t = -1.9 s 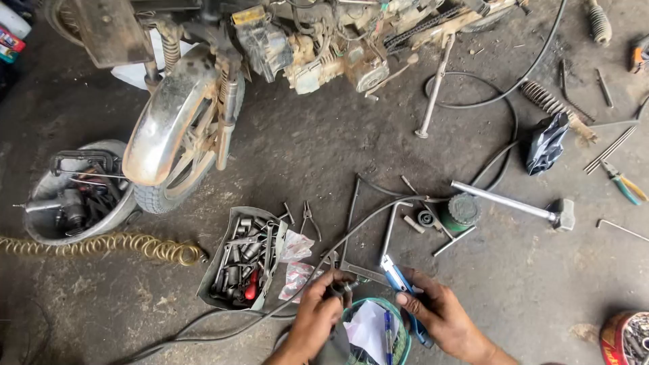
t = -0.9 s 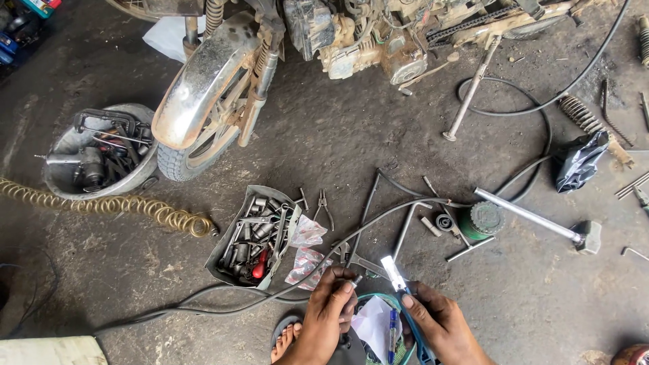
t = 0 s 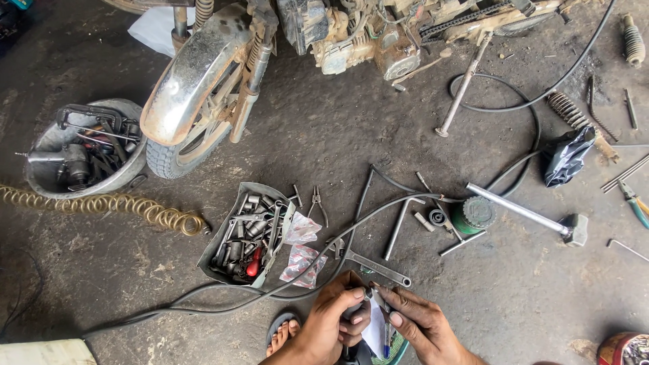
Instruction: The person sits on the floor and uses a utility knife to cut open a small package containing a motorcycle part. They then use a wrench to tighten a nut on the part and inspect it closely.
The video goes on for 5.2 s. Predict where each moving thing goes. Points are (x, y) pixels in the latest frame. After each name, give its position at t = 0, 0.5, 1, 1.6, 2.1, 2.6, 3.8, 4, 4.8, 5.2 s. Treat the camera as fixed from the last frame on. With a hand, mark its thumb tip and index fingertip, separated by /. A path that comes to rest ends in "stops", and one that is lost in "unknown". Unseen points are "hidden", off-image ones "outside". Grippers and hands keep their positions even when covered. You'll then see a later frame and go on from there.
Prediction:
blue utility knife: (392, 318) (410, 337) (394, 324) (404, 318) (405, 313) (404, 317) (404, 314) (403, 313) (402, 313) (397, 314)
black motorcycle side mirror with stem: (354, 330) (353, 331) (351, 332) (355, 329) (352, 327) (347, 317) (352, 321) (372, 340) (353, 341) (340, 329)
left hand: (360, 292)/(360, 292) (368, 296)/(366, 289) (363, 297)/(363, 299) (370, 302)/(375, 320) (369, 308)/(364, 303) (373, 310)/(365, 294) (366, 322)/(365, 300) (370, 319)/(376, 307) (366, 310)/(379, 304) (372, 327)/(369, 298)
right hand: (394, 317)/(381, 287) (402, 314)/(382, 294) (401, 322)/(384, 298) (407, 333)/(387, 306) (401, 326)/(383, 298) (397, 319)/(379, 294) (397, 326)/(381, 300) (398, 326)/(381, 300) (397, 323)/(381, 299) (390, 325)/(376, 301)

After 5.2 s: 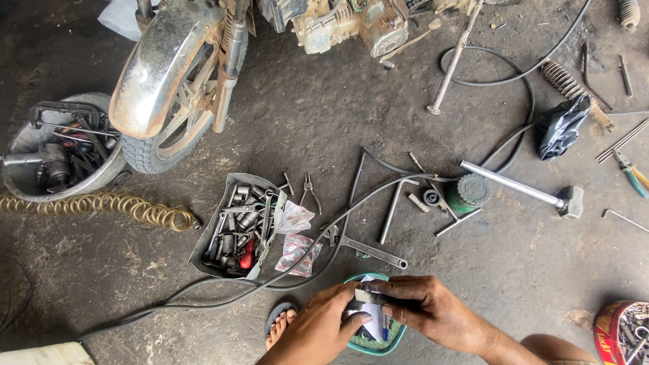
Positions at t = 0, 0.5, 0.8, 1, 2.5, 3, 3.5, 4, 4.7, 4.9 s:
blue utility knife: (391, 301) (387, 307) (389, 308) (388, 308) (395, 302) (394, 311) (394, 312) (414, 309) (419, 306) (392, 309)
black motorcycle side mirror with stem: (335, 319) (288, 321) (291, 312) (299, 308) (335, 311) (336, 321) (338, 327) (331, 323) (328, 318) (331, 327)
left hand: (366, 315)/(362, 286) (358, 307)/(354, 286) (367, 323)/(350, 301) (366, 320)/(355, 298) (358, 294)/(355, 277) (363, 298)/(352, 281) (365, 302)/(355, 287) (360, 300)/(350, 292) (363, 313)/(347, 301) (366, 304)/(350, 293)
right hand: (384, 313)/(370, 289) (376, 319)/(362, 295) (379, 319)/(365, 298) (379, 320)/(363, 299) (380, 309)/(368, 273) (384, 316)/(369, 280) (383, 319)/(368, 287) (381, 323)/(364, 284) (387, 330)/(362, 290) (384, 324)/(367, 285)

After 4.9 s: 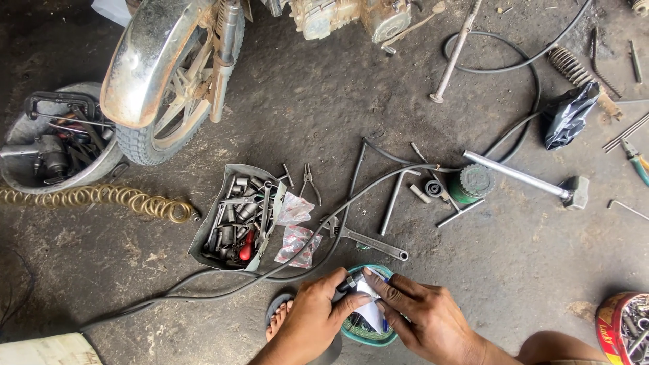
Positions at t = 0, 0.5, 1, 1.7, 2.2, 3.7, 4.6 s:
black motorcycle side mirror with stem: (333, 319) (337, 300) (336, 302) (335, 300) (338, 302) (347, 298) (350, 299)
left hand: (369, 297)/(352, 286) (360, 290)/(352, 263) (366, 288)/(360, 274) (370, 288)/(353, 276) (368, 292)/(357, 282) (375, 296)/(359, 270) (372, 292)/(361, 277)
right hand: (386, 317)/(370, 278) (382, 304)/(372, 268) (382, 308)/(374, 269) (384, 307)/(372, 274) (384, 298)/(376, 282) (382, 302)/(379, 267) (383, 296)/(379, 268)

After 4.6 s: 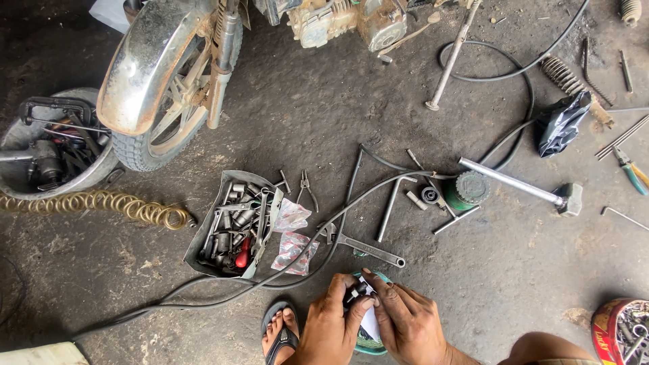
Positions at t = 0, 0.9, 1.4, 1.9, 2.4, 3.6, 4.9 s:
blue utility knife: (387, 307) (386, 307) (383, 305) (386, 306) (421, 295) (441, 300) (390, 313)
black motorcycle side mirror with stem: (345, 305) (343, 304) (342, 303) (341, 302) (284, 304) (282, 308) (273, 286)
left hand: (366, 298)/(355, 283) (366, 296)/(359, 285) (367, 299)/(361, 290) (363, 293)/(353, 289) (368, 314)/(343, 291) (372, 329)/(351, 302) (364, 320)/(344, 305)
right hand: (377, 301)/(373, 273) (373, 306)/(368, 276) (368, 308)/(366, 274) (375, 299)/(367, 274) (386, 319)/(368, 283) (387, 329)/(373, 303) (374, 321)/(369, 316)

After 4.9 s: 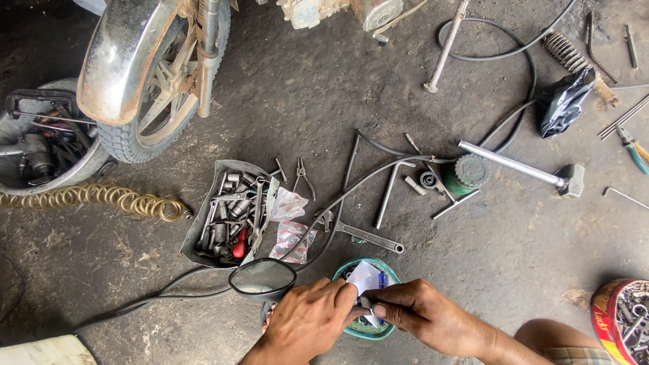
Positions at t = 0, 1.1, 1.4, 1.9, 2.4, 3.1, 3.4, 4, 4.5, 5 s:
blue utility knife: (390, 305) (402, 295) (392, 303) (382, 305) (394, 316) (399, 295) (400, 278) (399, 304) (421, 287) (407, 297)
black motorcycle side mirror with stem: (270, 280) (272, 268) (279, 267) (293, 264) (285, 257) (279, 281) (290, 287) (275, 268) (282, 280) (278, 307)
left hand: (364, 312)/(343, 298) (357, 320)/(341, 298) (356, 323)/(345, 303) (351, 328)/(346, 312) (341, 324)/(346, 311) (347, 300)/(342, 283) (354, 314)/(349, 294) (336, 329)/(347, 293) (343, 329)/(340, 315) (359, 321)/(350, 305)
right hand: (374, 314)/(369, 308) (374, 303)/(370, 295) (369, 317)/(371, 304) (374, 324)/(374, 303) (369, 317)/(370, 305) (378, 300)/(376, 293) (387, 276)/(386, 266) (381, 305)/(370, 293) (385, 322)/(368, 305) (377, 325)/(369, 295)

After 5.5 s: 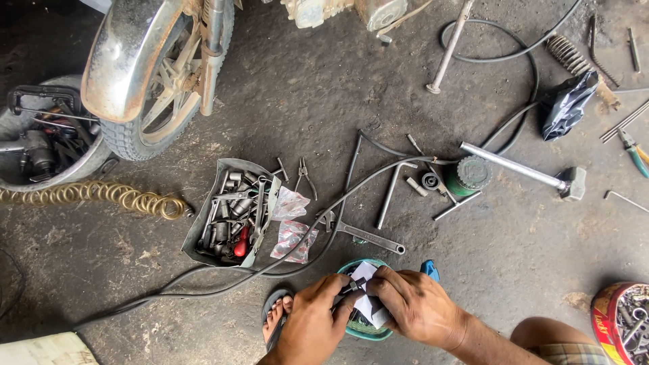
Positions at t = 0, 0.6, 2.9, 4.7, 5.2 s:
blue utility knife: (416, 286) (404, 287) (461, 268) outside outside
black motorcycle side mirror with stem: (340, 296) (333, 298) (358, 261) hidden hidden
left hand: (355, 299)/(350, 281) (363, 298)/(345, 271) (368, 255)/(366, 248) unknown
right hand: (381, 315)/(371, 289) (378, 287)/(375, 279) (432, 268)/(434, 262) (634, 83)/outside outside

